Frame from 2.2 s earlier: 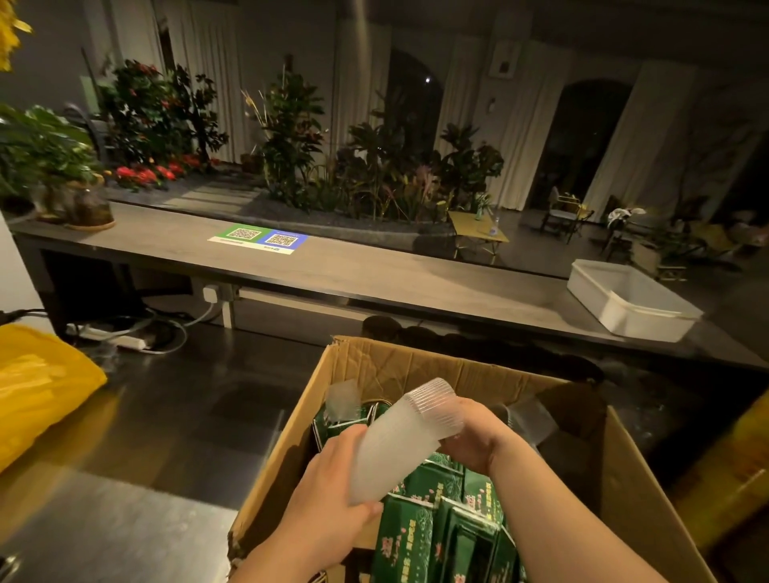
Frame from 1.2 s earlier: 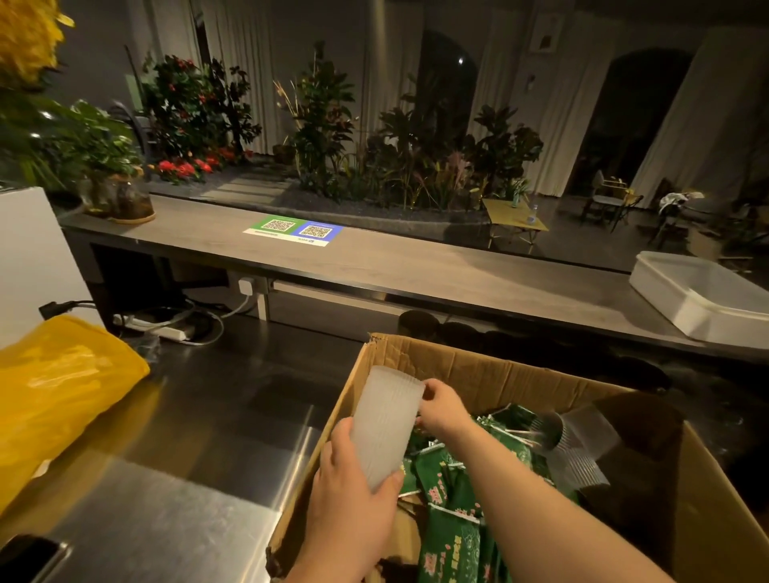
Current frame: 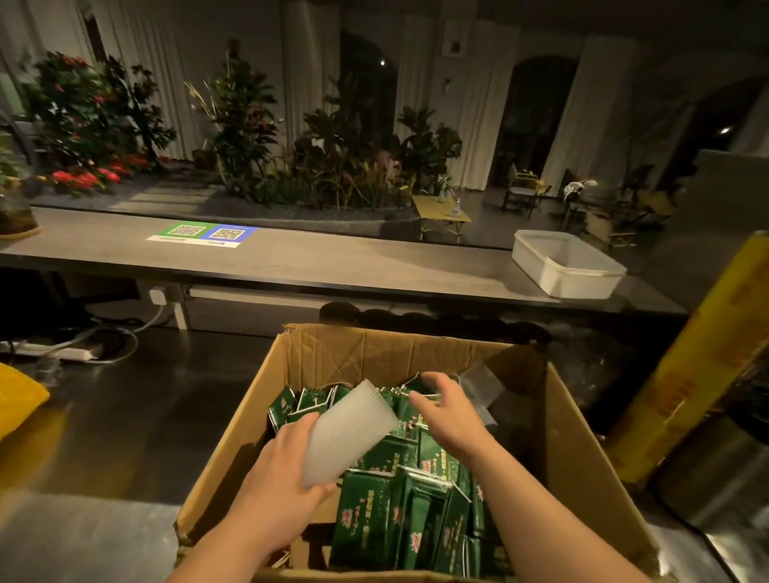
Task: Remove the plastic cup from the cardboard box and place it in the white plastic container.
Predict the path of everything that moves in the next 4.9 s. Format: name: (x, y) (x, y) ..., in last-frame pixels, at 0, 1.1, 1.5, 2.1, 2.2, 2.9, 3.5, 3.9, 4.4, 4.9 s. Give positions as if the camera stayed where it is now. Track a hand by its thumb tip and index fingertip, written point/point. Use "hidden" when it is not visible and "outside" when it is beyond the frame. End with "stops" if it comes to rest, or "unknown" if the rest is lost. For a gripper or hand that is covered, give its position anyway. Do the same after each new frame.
stack of translucent plastic cups: (346, 435) (347, 430) (347, 433) (363, 446) (361, 445) (353, 436) (358, 435) (353, 435) (354, 436) (365, 448)
translucent ribbed plastic cup: (481, 385) (469, 355) (424, 383) (392, 427) (390, 426) hidden hidden hidden hidden hidden
translucent ribbed plastic cup: (452, 395) (452, 395) (452, 395) (452, 395) (452, 395) (458, 389) (398, 398) hidden hidden hidden
translucent ribbed plastic cup: (484, 415) (484, 415) (484, 415) (484, 415) (484, 415) (484, 415) (484, 415) (475, 405) (465, 394) (436, 418)
left hand: (339, 478)/(317, 407) (340, 473)/(319, 407) (341, 475)/(319, 407) (346, 490)/(342, 417) (344, 487)/(337, 416) (337, 479)/(323, 412) (342, 481)/(324, 413) (341, 480)/(322, 413) (341, 480)/(323, 415) (346, 490)/(338, 418)
right hand: (408, 388)/(421, 367) (468, 372)/(464, 373) (431, 375)/(422, 376) (400, 451)/(378, 448) (389, 432)/(376, 438) (461, 403)/(465, 396) (412, 407)/(423, 414) (449, 413)/(455, 381) (478, 385)/(483, 377) (419, 425)/(408, 427)

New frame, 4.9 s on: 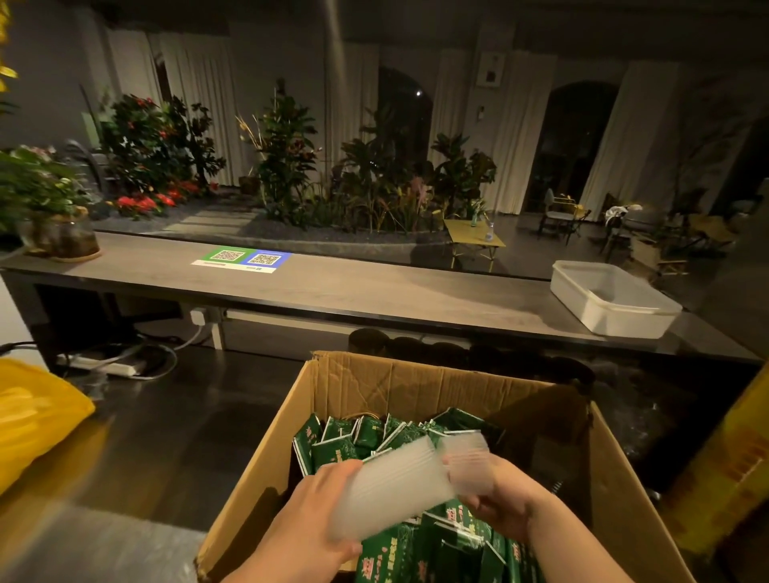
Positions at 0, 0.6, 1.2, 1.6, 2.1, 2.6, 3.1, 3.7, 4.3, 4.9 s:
translucent ribbed plastic cup: (466, 463) (440, 492) hidden hidden hidden hidden hidden hidden hidden hidden
translucent ribbed plastic cup: hidden hidden (545, 468) (494, 424) (461, 480) hidden hidden hidden hidden hidden
translucent ribbed plastic cup: hidden hidden hidden hidden hidden hidden (506, 406) (421, 456) hidden hidden
right hand: (448, 469)/(435, 469) (422, 506)/(401, 490) (551, 480)/(557, 453) (495, 416)/(483, 425) (457, 509)/(430, 493) (535, 459)/(565, 465) (517, 423)/(513, 420) (447, 468)/(438, 475) (506, 483)/(505, 466) (460, 439)/(459, 457)

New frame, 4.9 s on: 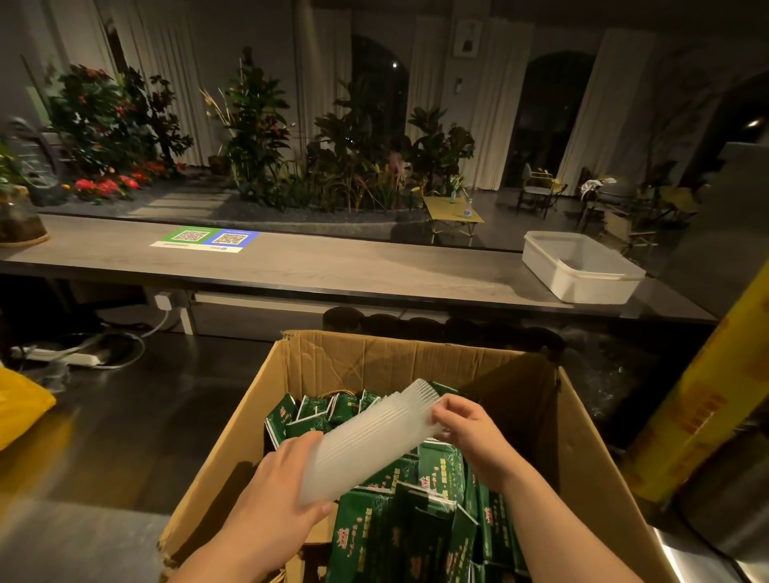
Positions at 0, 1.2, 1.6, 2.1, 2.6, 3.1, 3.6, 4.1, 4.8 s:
stack of translucent plastic cups: (359, 450) (386, 414) outside outside outside outside outside outside outside
left hand: (337, 495)/(322, 428) (367, 500)/(345, 398) outside/(391, 559) outside outside outside outside outside outside
right hand: (431, 410)/(430, 426) (416, 397)/(428, 328) outside/(463, 434) outside outside outside outside outside outside

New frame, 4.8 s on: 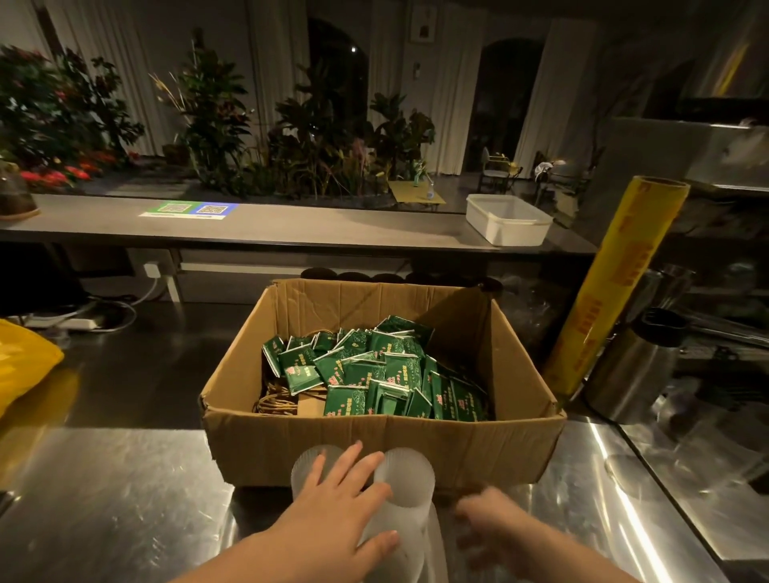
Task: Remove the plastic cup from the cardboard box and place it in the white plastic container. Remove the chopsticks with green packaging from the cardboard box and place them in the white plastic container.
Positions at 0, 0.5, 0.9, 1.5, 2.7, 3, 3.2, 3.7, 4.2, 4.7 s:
stack of translucent plastic cups: (396, 547) (391, 547) (370, 553) (393, 316) (450, 185) (447, 183) (443, 180) (437, 184) stops
white plastic container: (427, 563) (421, 558) (401, 579) (377, 391) (443, 232) (442, 222) (438, 217) (435, 224) stops
white plastic container: (507, 220) (507, 220) (507, 220) (507, 220) (507, 220) (507, 220) (507, 220) (510, 216) (508, 151) (394, 353)
left hand: (401, 531)/(393, 493) (392, 525)/(387, 499) (375, 515)/(385, 473) (456, 230)/(443, 220) (422, 220)/(412, 203) (433, 245)/(433, 213) (426, 247)/(429, 211) (420, 238)/(413, 208) (421, 136)/(407, 127) (313, 328)/(306, 332)
right hand: (451, 519)/(450, 526) (418, 573)/(410, 546) (434, 572)/(415, 545) (462, 354)/(458, 342) (444, 228)/(450, 231) (437, 215)/(446, 226) (436, 216)/(440, 226) (502, 225)/(506, 228) (514, 172)/(527, 176) (476, 332)/(473, 323)

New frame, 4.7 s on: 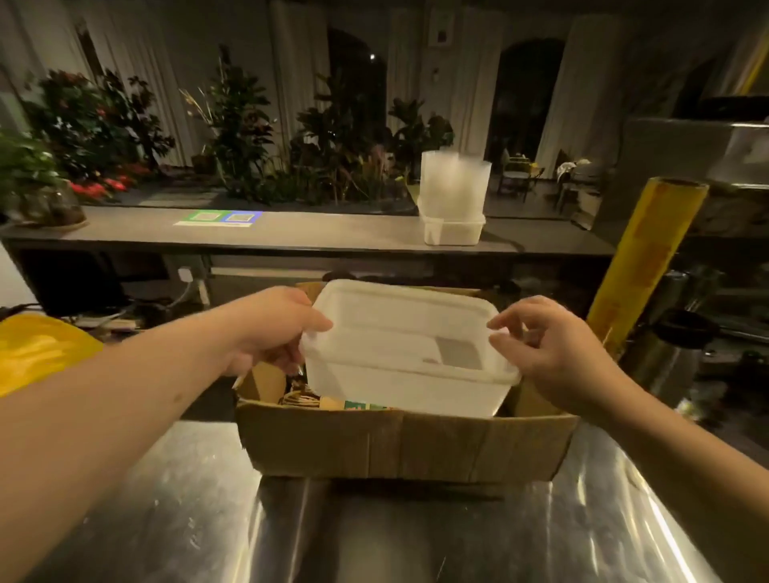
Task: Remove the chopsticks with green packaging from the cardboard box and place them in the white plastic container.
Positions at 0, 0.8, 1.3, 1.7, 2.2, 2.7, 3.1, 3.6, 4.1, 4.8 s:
white plastic container: (408, 352) (386, 540) (385, 513) (385, 513) (385, 513) (385, 513) hidden hidden hidden hidden
bunch of green chopstick packets: hidden (363, 399) (363, 399) (364, 410) (362, 392) (341, 357) (355, 353) (345, 351) stops
green chopstick packet: hidden hidden hidden (431, 420) (432, 419) (403, 387) (372, 367) (349, 355) (343, 355) hidden
green chopstick packet: hidden hidden hidden hidden hidden (412, 406) (412, 406) (408, 403) (401, 373) (342, 337)
left hand: (333, 328)/(327, 331) (333, 506)/(308, 527) (370, 348)/(372, 353) (348, 385)/(342, 382) (359, 387)/(347, 380) (337, 347)/(341, 343) (367, 335)/(382, 354) (345, 333)/(367, 343) (345, 331)/(364, 343) (349, 344)/(366, 353)
right hand: (485, 331)/(483, 323) (442, 519)/(453, 511) (421, 349)/(414, 346) (436, 383)/(432, 378) (435, 405)/(426, 397) (412, 360)/(410, 363) (370, 341)/(369, 336) (407, 389)/(411, 382) (408, 366)/(406, 366) (409, 391)/(417, 372)

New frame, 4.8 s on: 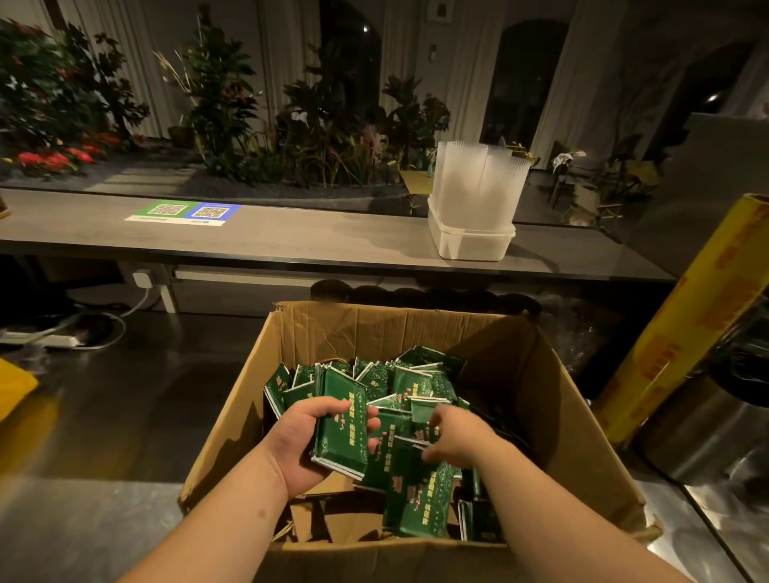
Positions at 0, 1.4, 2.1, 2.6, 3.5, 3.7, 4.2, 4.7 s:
bunch of green chopstick packets: (341, 422) (337, 406) (321, 402) (319, 403) (322, 396) (318, 396) (321, 398) (327, 402)
green chopstick packet: (427, 495) (343, 403) hidden hidden hidden hidden hidden hidden
green chopstick packet: hidden (431, 449) (417, 432) (407, 445) (323, 382) hidden hidden hidden
green chopstick packet: hidden (375, 441) (375, 441) (375, 441) (379, 442) (376, 445) (370, 370) (332, 388)
left hand: (349, 407)/(371, 414) (341, 396)/(363, 390) (321, 381)/(338, 382) (321, 383)/(338, 387) (322, 378)/(336, 374) (314, 376)/(330, 374) (324, 381)/(337, 378) (324, 378)/(341, 379)
right hand: (422, 455)/(430, 424) (386, 367)/(393, 370) (434, 413)/(433, 407) (409, 421)/(423, 428) (375, 436)/(401, 425) (389, 438)/(398, 431) (382, 372)/(385, 370) (341, 393)/(351, 385)

